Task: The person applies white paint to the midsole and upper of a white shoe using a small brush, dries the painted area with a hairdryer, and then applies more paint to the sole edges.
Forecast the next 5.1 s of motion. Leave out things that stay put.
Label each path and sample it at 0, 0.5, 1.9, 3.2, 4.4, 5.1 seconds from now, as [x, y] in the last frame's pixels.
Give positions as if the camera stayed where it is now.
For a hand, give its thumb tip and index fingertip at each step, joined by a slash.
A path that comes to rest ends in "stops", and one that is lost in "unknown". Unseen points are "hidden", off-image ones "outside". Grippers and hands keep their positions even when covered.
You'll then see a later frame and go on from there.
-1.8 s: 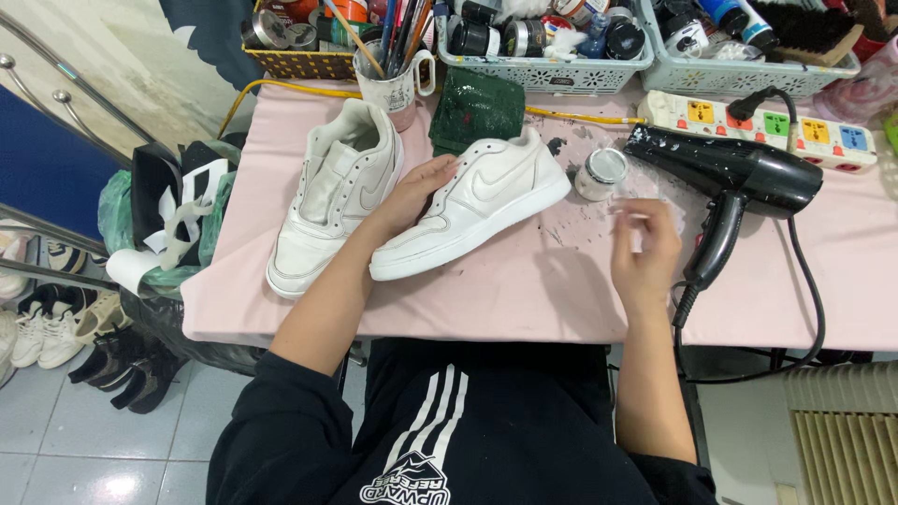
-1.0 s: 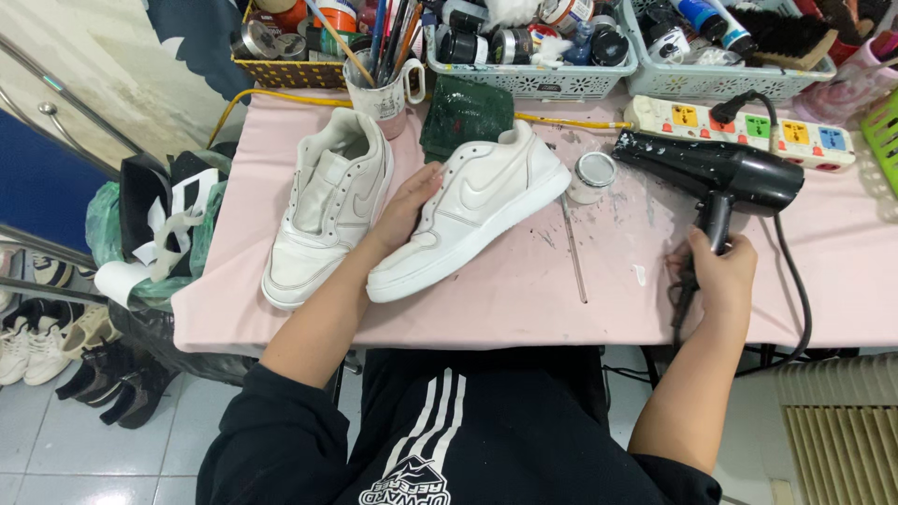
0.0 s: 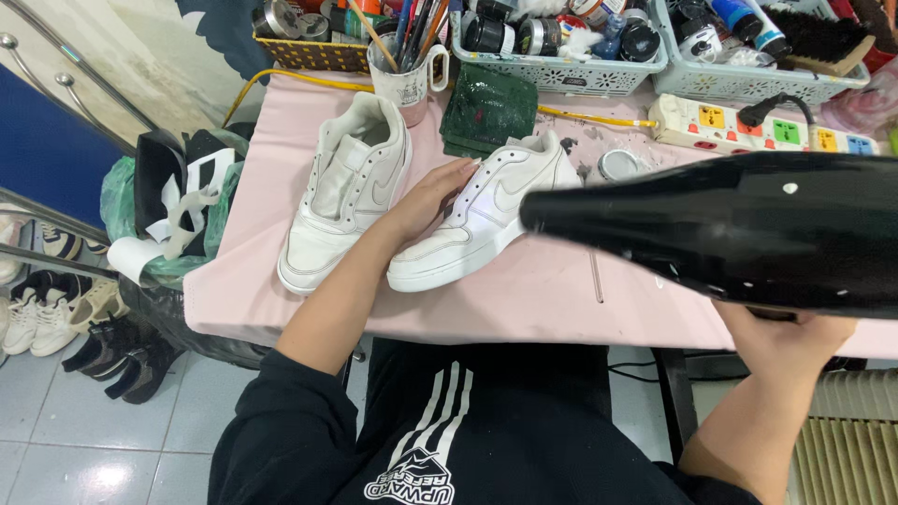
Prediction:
white sneaker: [484, 213] [482, 215] [479, 208] [479, 203] [476, 204] [470, 202]
black hairdryer: [758, 231] [762, 238] [763, 256] [784, 190] [757, 105] [745, 140]
left hand: [468, 168]/[488, 165] [469, 172]/[488, 176] [470, 164]/[471, 173] [463, 163]/[463, 172] [460, 161]/[461, 173] [458, 158]/[453, 172]
right hand: [711, 277]/[765, 254] [736, 274]/[794, 243] [738, 271]/[809, 235] [770, 257]/[796, 250] [751, 191]/[778, 168] [740, 217]/[766, 196]

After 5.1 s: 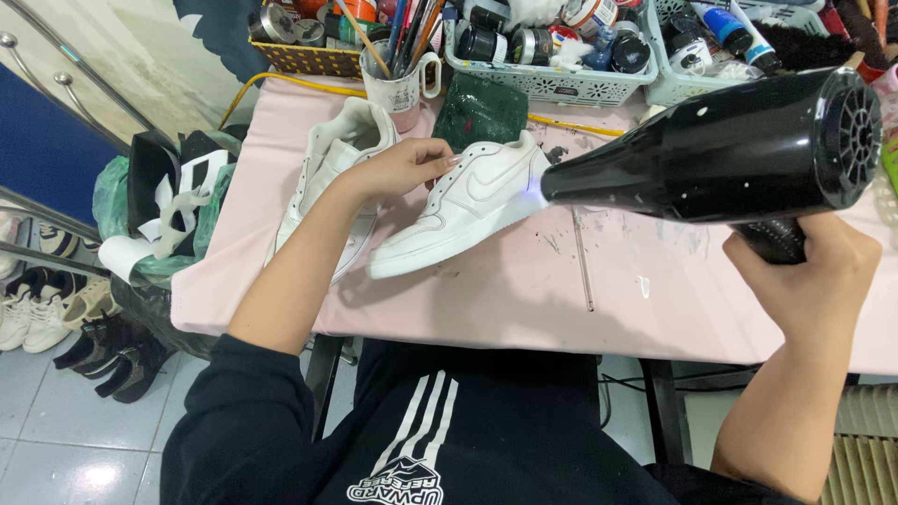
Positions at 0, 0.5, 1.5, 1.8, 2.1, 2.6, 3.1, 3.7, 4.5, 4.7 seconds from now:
white sneaker: [467, 208] [450, 204] [466, 208] [467, 210] [465, 210] [475, 205] [486, 204] [495, 194] stops
black hairdryer: [737, 151] [642, 168] [742, 125] [715, 108] [714, 140] [803, 122] [752, 181] [740, 191] stops
left hand: [456, 163]/[452, 177] [455, 165]/[455, 175] [459, 165]/[458, 178] [459, 168]/[457, 180] [457, 166]/[455, 179] [457, 160]/[459, 175] [450, 169]/[455, 180] [437, 171]/[447, 179] [461, 177]/[468, 173] [483, 174]/[484, 173]
right hand: [733, 228]/[758, 207] [659, 240]/[680, 221] [727, 212]/[758, 190] [704, 198]/[735, 166] [709, 214]/[740, 192] [764, 201]/[772, 215] [728, 236]/[754, 232] [546, 287]/[549, 201] [495, 307]/[532, 234] [503, 303]/[530, 235]

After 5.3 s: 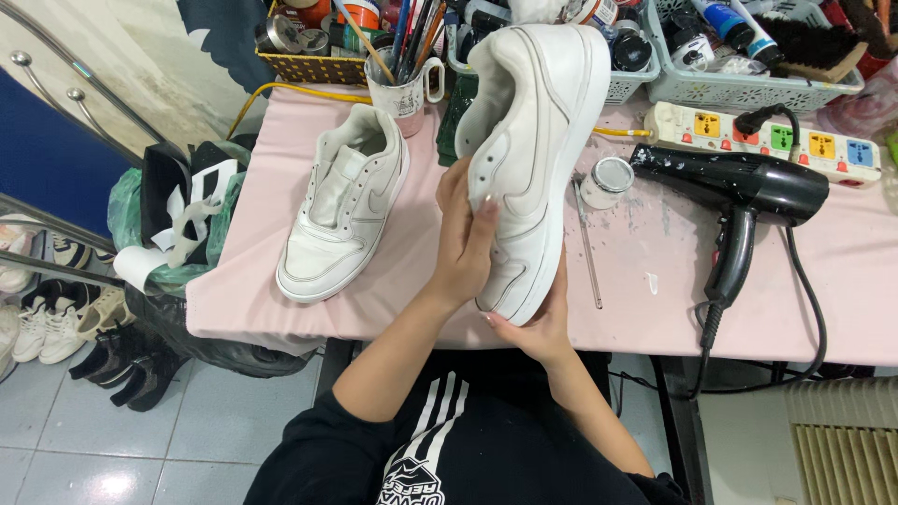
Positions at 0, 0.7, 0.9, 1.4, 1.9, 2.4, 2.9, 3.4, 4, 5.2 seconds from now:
white sneaker: [533, 171] [516, 178] [523, 189] [526, 208] [540, 182] [527, 178] [503, 156] [514, 168] [509, 166] [500, 165]
thin paintbrush: [588, 244] [588, 244] [588, 244] [588, 244] [588, 244] [588, 244] [588, 244] [588, 244] [571, 222] [661, 138]
left hand: [491, 201]/[488, 156] [469, 208]/[472, 171] [477, 202]/[491, 182] [514, 194]/[501, 137] [494, 147]/[447, 89] [461, 152]/[508, 146] [457, 128]/[489, 116] [485, 144]/[508, 147] [469, 140]/[504, 154] [457, 139]/[506, 137]
right hand: [489, 316]/[553, 237] [531, 261]/[550, 215] [526, 268]/[536, 223] [570, 258]/[528, 234] [604, 214]/[537, 189] [571, 216]/[506, 211] [563, 261]/[543, 223] [534, 245]/[510, 238] [573, 251]/[592, 223] [637, 154]/[641, 153]

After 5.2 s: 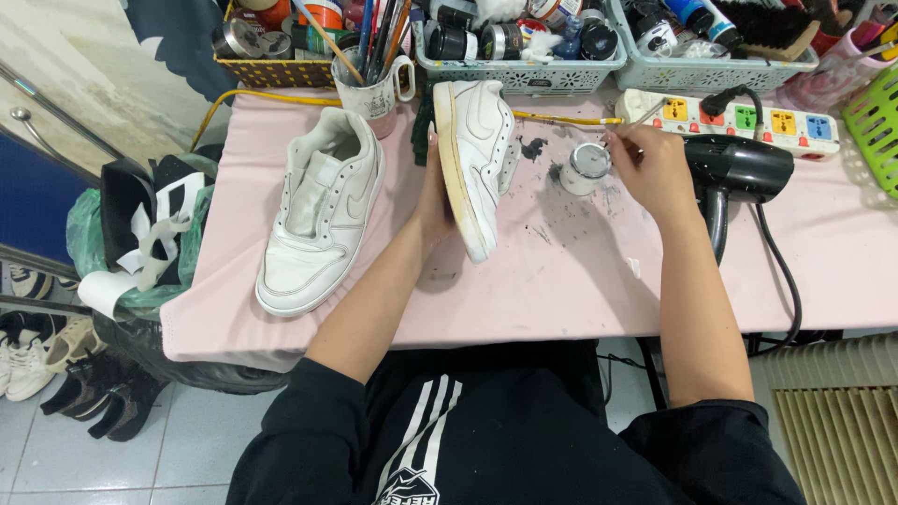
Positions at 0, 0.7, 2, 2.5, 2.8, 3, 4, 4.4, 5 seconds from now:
thin paintbrush: [631, 126] [526, 203] [478, 306] [477, 311] [512, 280] [491, 302] [513, 295] [579, 278] [643, 154]
left hand: [428, 137]/[478, 132] [427, 134]/[471, 134] [434, 132]/[470, 142] [435, 134]/[462, 143] [434, 132]/[466, 142] [435, 134]/[466, 145] [429, 136]/[471, 147] [432, 128]/[479, 139] [432, 123]/[486, 126]
right hand: [608, 143]/[612, 142] [527, 223]/[522, 228] [504, 288]/[497, 279] [507, 288]/[504, 283] [521, 253]/[515, 249] [511, 274]/[513, 269] [517, 273]/[517, 268] [587, 265]/[571, 249] [637, 144]/[641, 156]

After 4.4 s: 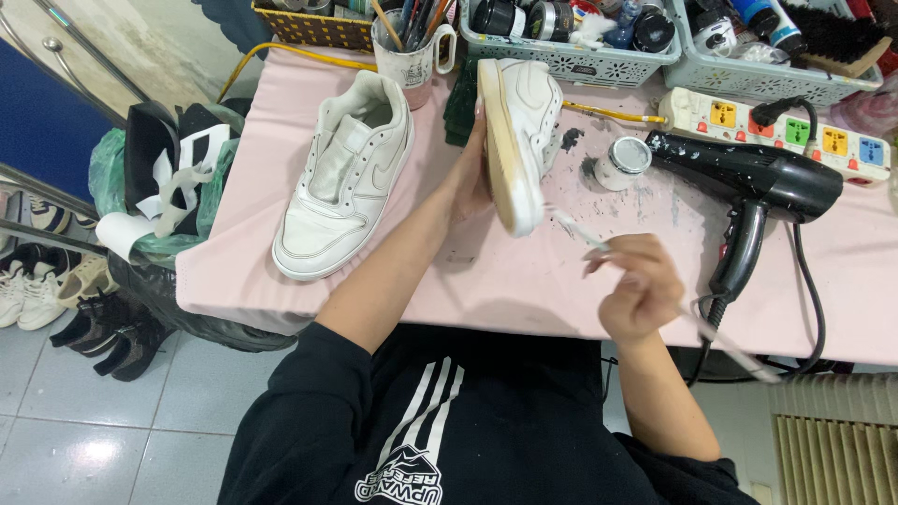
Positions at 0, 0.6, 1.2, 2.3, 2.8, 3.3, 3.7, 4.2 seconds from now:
thin paintbrush: [659, 292] [712, 161] [739, 250] [616, 297] [618, 304] [621, 292] [606, 262] [599, 308]
right hand: [630, 272]/[613, 254] [693, 150]/[694, 163] [687, 219]/[689, 218] [568, 262]/[572, 266] [575, 269]/[576, 270] [569, 264]/[570, 270] [550, 231]/[555, 237] [552, 268]/[557, 269]

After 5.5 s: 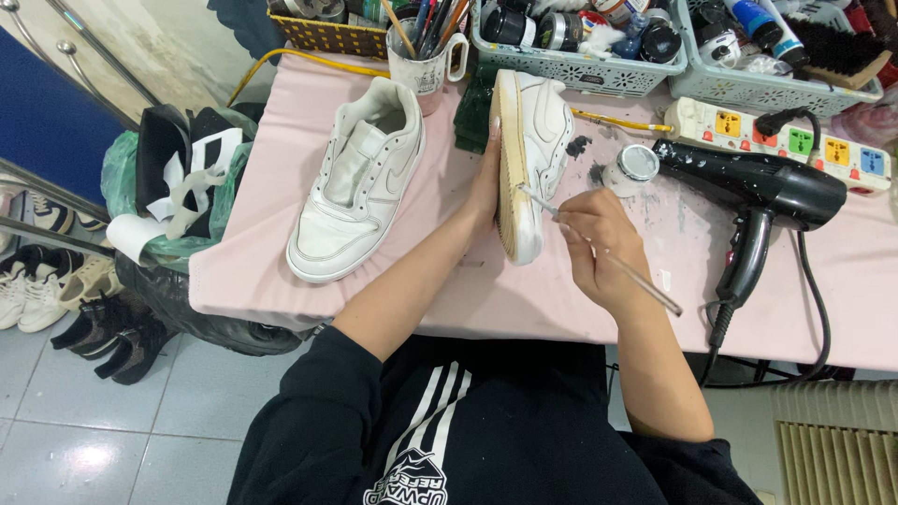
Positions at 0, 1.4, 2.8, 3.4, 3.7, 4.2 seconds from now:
thin paintbrush: [600, 250] [591, 313] [620, 332] [670, 341] [677, 321] [650, 285]
right hand: [561, 223]/[568, 222] [559, 282]/[567, 281] [594, 297]/[601, 292] [631, 305]/[623, 306] [635, 293]/[634, 291] [603, 252]/[608, 252]

